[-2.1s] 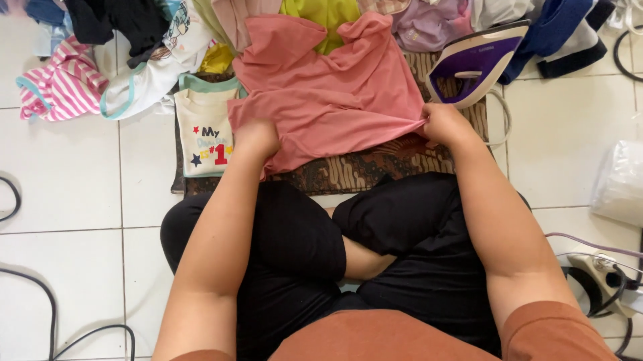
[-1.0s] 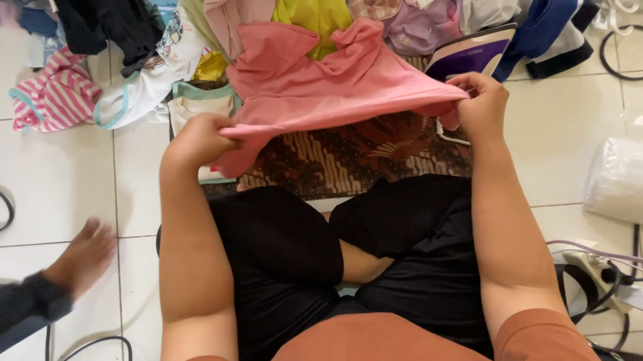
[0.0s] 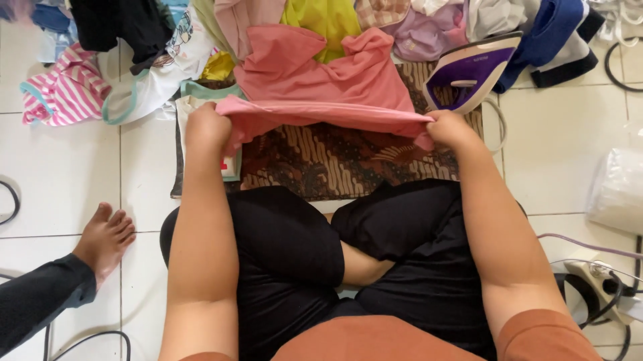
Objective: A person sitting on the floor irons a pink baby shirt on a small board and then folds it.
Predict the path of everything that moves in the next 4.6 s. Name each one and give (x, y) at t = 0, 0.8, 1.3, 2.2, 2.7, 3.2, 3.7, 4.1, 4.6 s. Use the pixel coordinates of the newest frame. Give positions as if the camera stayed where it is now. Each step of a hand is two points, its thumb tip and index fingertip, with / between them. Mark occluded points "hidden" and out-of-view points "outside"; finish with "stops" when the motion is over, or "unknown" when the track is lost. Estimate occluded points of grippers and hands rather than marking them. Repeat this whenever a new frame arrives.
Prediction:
pink baby shirt: (323, 90) (316, 102) (316, 112) (318, 118) stops
left hand: (224, 124)/(227, 118) (228, 147)/(228, 141) (282, 179)/(281, 157) (277, 149)/(279, 137) (270, 153)/(266, 134) (274, 152)/(265, 132) (274, 152)/(264, 131) (278, 151)/(265, 129) (294, 172)/(293, 156)
right hand: (428, 129)/(417, 125) (417, 143)/(409, 142) (410, 147)/(428, 145) (410, 159)/(429, 156) (405, 118)/(416, 110) (395, 99)/(391, 97) (413, 80)/(404, 79) (407, 107)/(414, 81) (411, 156)/(427, 145)

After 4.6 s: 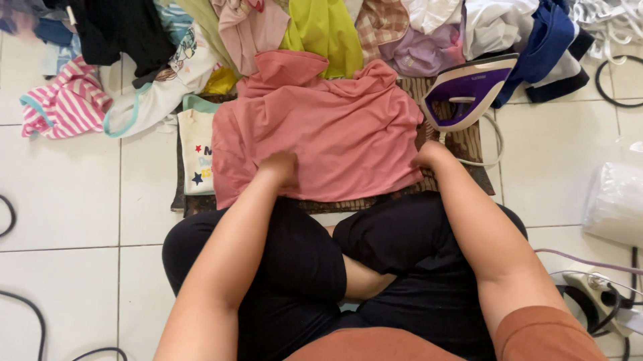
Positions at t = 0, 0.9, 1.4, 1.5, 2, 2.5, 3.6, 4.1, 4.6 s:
pink baby shirt: (320, 130) (317, 126) (317, 121) (318, 120) (318, 117) (320, 123) (327, 128) stops
left hand: (293, 183)/(292, 167) (283, 185)/(276, 173) (272, 164)/(267, 156) (272, 162)/(267, 155) (270, 174)/(261, 163) (264, 188)/(259, 188) (417, 199)/(416, 192) (416, 198)/(407, 192) (420, 197)/(426, 195)
right hand: (409, 169)/(424, 159) (408, 155)/(411, 147) (413, 173)/(415, 165) (414, 173)/(417, 163) (409, 156)/(410, 154) (431, 174)/(431, 170) (415, 142)/(422, 141) (405, 132)/(411, 130) (420, 136)/(438, 131)

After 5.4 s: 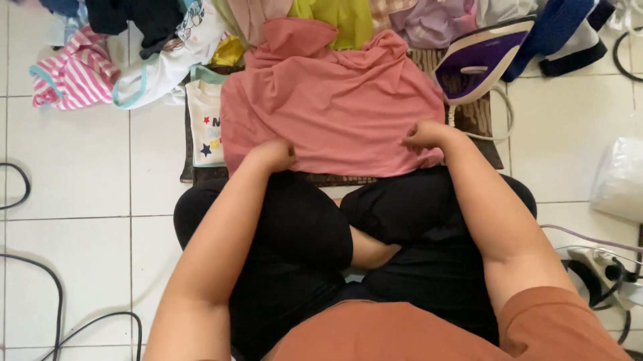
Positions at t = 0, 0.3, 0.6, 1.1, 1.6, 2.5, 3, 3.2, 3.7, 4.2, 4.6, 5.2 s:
pink baby shirt: (332, 107) (328, 104) (327, 106) (324, 110) (321, 121) (321, 121) (321, 122) (322, 121) (317, 118) (317, 115) stops
purple and white iron: (481, 61) (481, 61) (481, 61) (481, 61) (472, 72) (341, 147) (355, 160) (362, 159) (362, 161) (341, 162) (329, 156) (334, 158)
left hand: (294, 160)/(291, 158) (302, 162)/(298, 159) (294, 166)/(289, 158) (301, 165)/(295, 155) (298, 144)/(289, 126) (215, 118)/(203, 114) (244, 127)/(234, 126) (239, 125)/(222, 126) (198, 121)/(185, 103) (201, 134)/(200, 134) (218, 128)/(200, 129) (218, 118)/(206, 118)
right hand: (404, 142)/(413, 150) (406, 164)/(413, 169) (401, 163)/(414, 171) (416, 120)/(433, 123) (465, 81)/(492, 80) (397, 126)/(407, 109) (388, 141)/(401, 129) (388, 137)/(403, 129) (381, 142)/(398, 134) (365, 143)/(383, 130) (346, 137)/(365, 128) (343, 149)/(358, 133)

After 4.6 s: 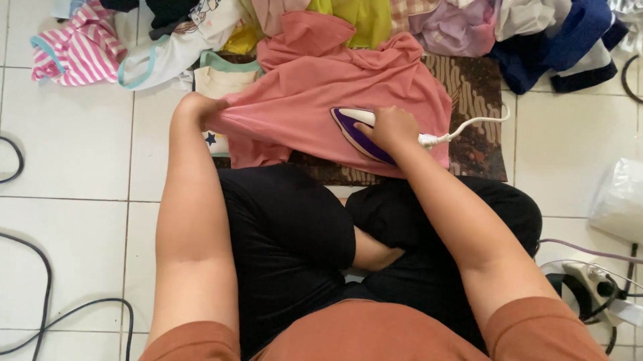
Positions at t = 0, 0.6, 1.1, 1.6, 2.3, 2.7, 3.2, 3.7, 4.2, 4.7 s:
purple and white iron: (370, 132) (367, 135) (364, 133) (368, 131) (367, 131) (367, 135) (369, 132) (356, 124) (354, 126) (340, 125)
left hand: (230, 107)/(211, 107) (231, 97)/(218, 96) (234, 92)/(232, 85) (225, 97)/(225, 89) (223, 99)/(219, 93) (218, 87)/(215, 83) (215, 76)/(221, 73) (219, 80)/(228, 81) (222, 91)/(221, 90) (227, 93)/(225, 88)
right hand: (359, 128)/(378, 121) (355, 139)/(371, 125) (354, 130)/(373, 124) (355, 126)/(376, 124) (352, 124)/(374, 121) (355, 137)/(371, 126) (355, 134)/(374, 123) (346, 118)/(364, 112) (338, 127)/(353, 117) (326, 132)/(339, 119)

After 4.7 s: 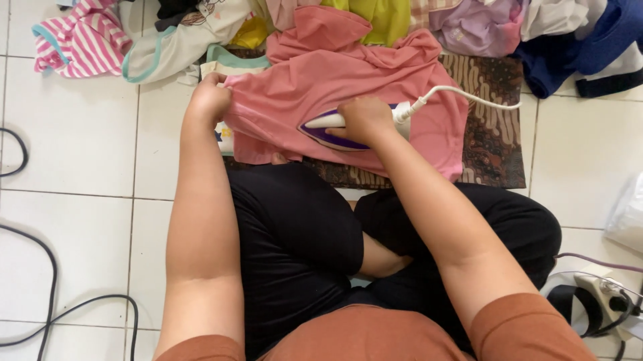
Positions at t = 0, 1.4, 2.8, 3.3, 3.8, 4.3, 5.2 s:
pink baby shirt: (342, 96) (343, 102) (361, 105) (380, 103) (417, 113) (414, 120) (357, 145)
purple and white iron: (348, 126) (476, 134) (532, 98) (550, 101) stops
left hand: (232, 88)/(230, 83) (203, 85)/(207, 81) (282, 88)/(269, 79) (374, 147)/(391, 136) (366, 147)/(362, 143) (365, 144)/(375, 129) (293, 132)/(295, 120)
right hand: (333, 131)/(347, 118) (470, 115)/(492, 123) (527, 91)/(605, 88) (375, 151)/(368, 123) (493, 99)/(482, 108) (458, 122)/(462, 137) (436, 109)/(436, 99)

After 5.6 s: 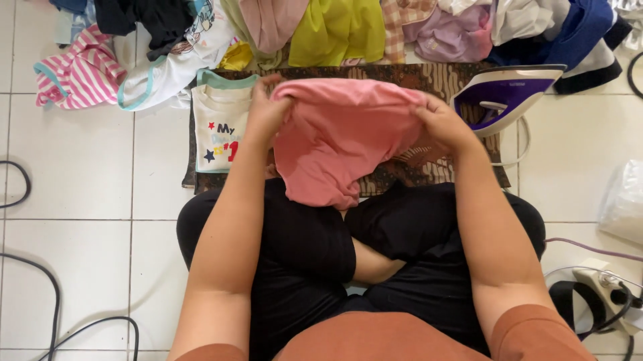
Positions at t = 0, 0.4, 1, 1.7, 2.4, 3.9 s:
pink baby shirt: (340, 135) (376, 170) (357, 139) (356, 124) (359, 133) (360, 164)
left hand: (296, 102)/(285, 80) (321, 141)/(335, 119) (299, 97)/(285, 91) (335, 142)/(321, 131) (324, 133)/(320, 128) (331, 135)/(314, 119)
right hand: (412, 112)/(403, 97) (420, 128)/(412, 121) (426, 95)/(427, 87) (399, 122)/(408, 127) (414, 115)/(416, 115) (397, 140)/(405, 138)

